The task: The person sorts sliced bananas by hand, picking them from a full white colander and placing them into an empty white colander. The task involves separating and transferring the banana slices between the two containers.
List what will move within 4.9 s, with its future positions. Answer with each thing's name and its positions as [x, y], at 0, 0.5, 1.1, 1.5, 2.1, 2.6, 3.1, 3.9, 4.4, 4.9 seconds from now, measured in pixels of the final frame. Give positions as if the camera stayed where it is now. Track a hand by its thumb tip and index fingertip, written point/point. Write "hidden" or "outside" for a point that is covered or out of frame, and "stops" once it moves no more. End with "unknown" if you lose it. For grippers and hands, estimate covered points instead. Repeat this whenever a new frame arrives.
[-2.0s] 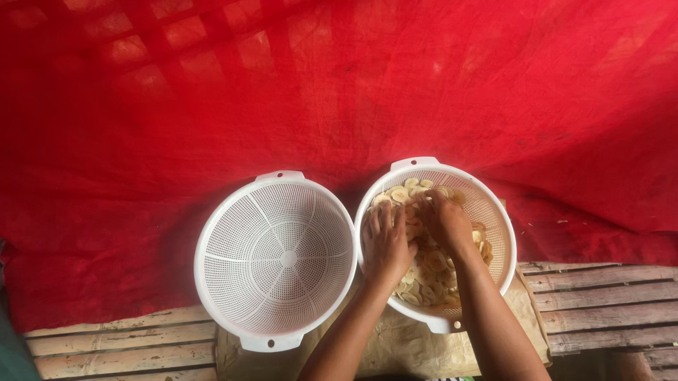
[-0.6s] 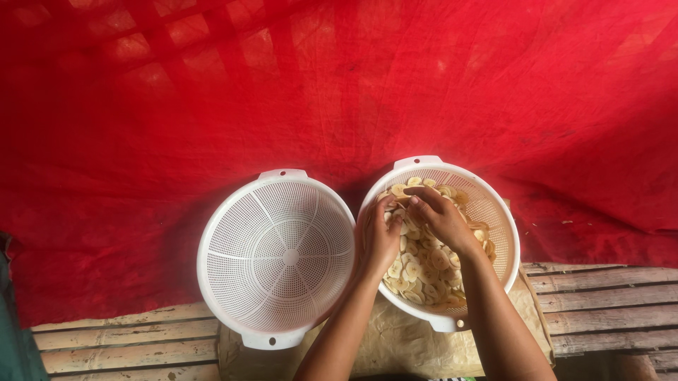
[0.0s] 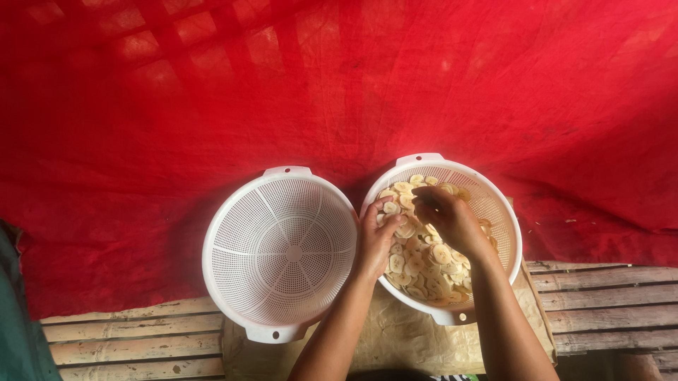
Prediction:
handful of banana slices: [390, 211] [386, 216] [332, 228] [282, 233] [298, 253] [289, 250] [294, 249] [286, 239] stops
left hand: [400, 218]/[394, 202] [391, 222]/[389, 204] [327, 214]/[326, 200] [278, 224]/[280, 217] [304, 235]/[304, 233] [292, 236]/[291, 232] [297, 233]/[294, 225] [289, 239]/[276, 218] [283, 233]/[279, 220] [284, 241]/[274, 217]
right hand: [419, 208]/[415, 192] [401, 219]/[398, 210] [383, 207]/[378, 201] [316, 226]/[317, 226] [303, 232]/[299, 231] [315, 232]/[316, 228] [301, 228]/[298, 226] [306, 209]/[299, 209] [309, 225]/[312, 221] [308, 211]/[301, 210]

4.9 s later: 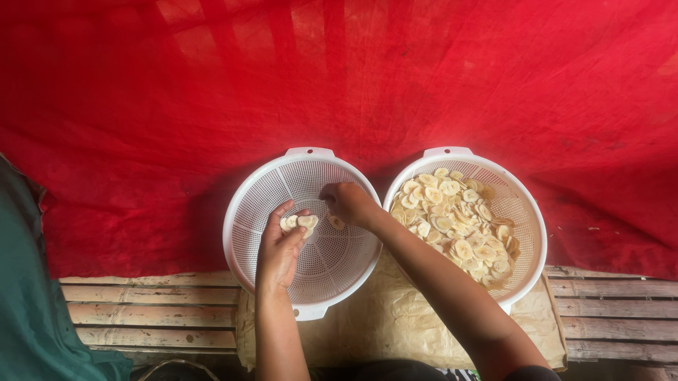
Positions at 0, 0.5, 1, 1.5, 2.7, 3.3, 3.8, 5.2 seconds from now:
handful of banana slices: [300, 223] [302, 225] [298, 225] [299, 226] [300, 226] [296, 225] [290, 224] [297, 188]
left hand: [303, 226]/[294, 202] [311, 221]/[305, 206] [308, 224]/[298, 209] [307, 225]/[298, 209] [307, 228]/[300, 209] [304, 226]/[298, 209] [300, 220]/[297, 205] [298, 187]/[305, 183]
right hand: [327, 199]/[321, 198] [316, 213]/[313, 209] [332, 224]/[331, 222] [333, 230]/[335, 222] [332, 234]/[330, 227] [311, 214]/[301, 209] [322, 226]/[322, 228] [321, 196]/[321, 179]

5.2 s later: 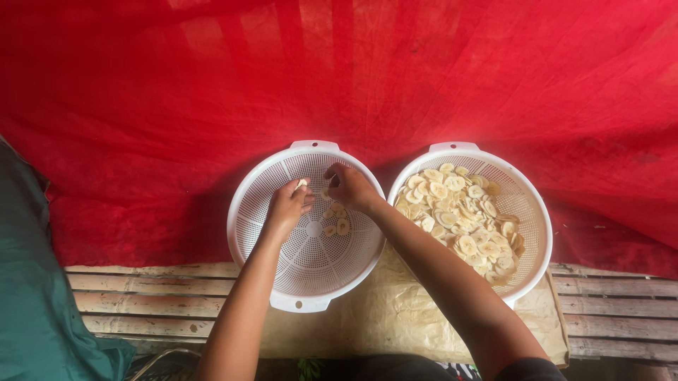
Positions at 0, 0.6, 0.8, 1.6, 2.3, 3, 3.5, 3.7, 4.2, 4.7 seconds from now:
handful of banana slices: [303, 185] [312, 190] [315, 188] [323, 207] hidden hidden hidden hidden hidden hidden
banana slice: hidden hidden hidden hidden hidden [353, 181] [320, 188] stops
left hand: [304, 184]/[311, 181] [323, 194]/[323, 191] [318, 186]/[320, 189] [326, 207]/[321, 203] [310, 186]/[310, 176] [351, 184]/[355, 187] [314, 188]/[312, 189] [317, 188]/[304, 189] [433, 185]/[430, 181] [437, 194]/[434, 185]
right hand: [327, 194]/[327, 177] [327, 191]/[324, 185] [332, 191]/[328, 187] [338, 191]/[329, 190] [377, 192]/[369, 186] [354, 189]/[356, 181] [412, 191]/[408, 184] [438, 194]/[435, 188] [451, 202]/[455, 184] [450, 197]/[453, 184]

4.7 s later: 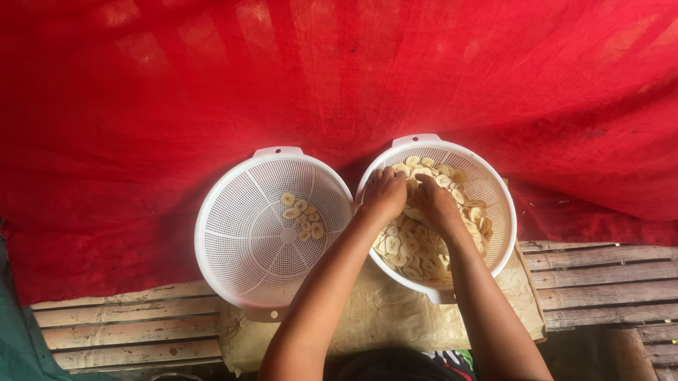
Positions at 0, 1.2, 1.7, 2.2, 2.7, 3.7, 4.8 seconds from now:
handful of banana slices: hidden [400, 189] [397, 180] [394, 183] [393, 187] [385, 190] [394, 191]
banana slice: hidden hidden [370, 193] [329, 194] [301, 231] [289, 229] [289, 229]
banana slice: hidden hidden hidden hidden hidden [385, 184] [349, 177]
left hand: [406, 188]/[402, 179] [398, 187]/[401, 190] [372, 183]/[381, 173] [331, 179]/[332, 193] [301, 220]/[296, 219] [384, 184]/[381, 176] [340, 170]/[343, 169]
right hand: [418, 189]/[419, 176] [412, 176]/[395, 176] [403, 180]/[393, 175] [396, 178]/[386, 175] [394, 182]/[383, 178] [389, 191]/[379, 175] [395, 183]/[388, 182]

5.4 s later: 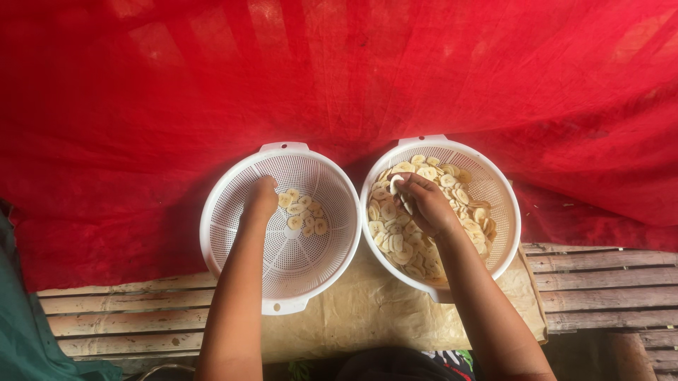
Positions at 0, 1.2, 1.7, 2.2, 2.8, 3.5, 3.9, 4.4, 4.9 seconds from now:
banana slice: hidden [311, 177] [272, 204] stops
banana slice: hidden hidden hidden [402, 184] [394, 174] [281, 209] stops
left hand: [273, 187]/[274, 182] [311, 175]/[310, 171] [263, 195]/[261, 197] [360, 178]/[358, 179] [389, 175]/[388, 175] [279, 200]/[280, 202] [270, 196]/[268, 196] [396, 197]/[382, 182] [372, 191]/[374, 186]

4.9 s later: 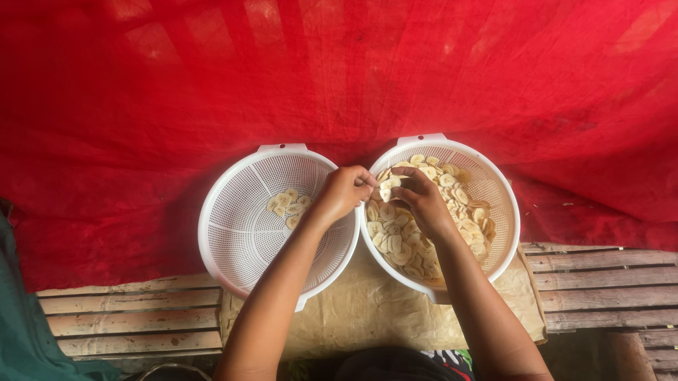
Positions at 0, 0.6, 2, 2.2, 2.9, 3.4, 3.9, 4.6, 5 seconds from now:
banana slice: hidden hidden hidden hidden [390, 183] [328, 192] [290, 213] stops
left hand: [373, 189]/[375, 184] [364, 182]/[366, 182] [309, 198]/[304, 196] [308, 198]/[305, 193] [388, 188]/[383, 183] [329, 187]/[330, 188] [286, 202]/[286, 206] [379, 182]/[381, 178] [387, 184]/[384, 184]
right hand: [395, 188]/[393, 172] [393, 187]/[393, 171] [394, 190]/[390, 184] [394, 189]/[390, 184] [395, 189]/[394, 183] [406, 181]/[399, 178] [404, 184]/[398, 179] [396, 189]/[393, 185] [392, 191]/[389, 189]

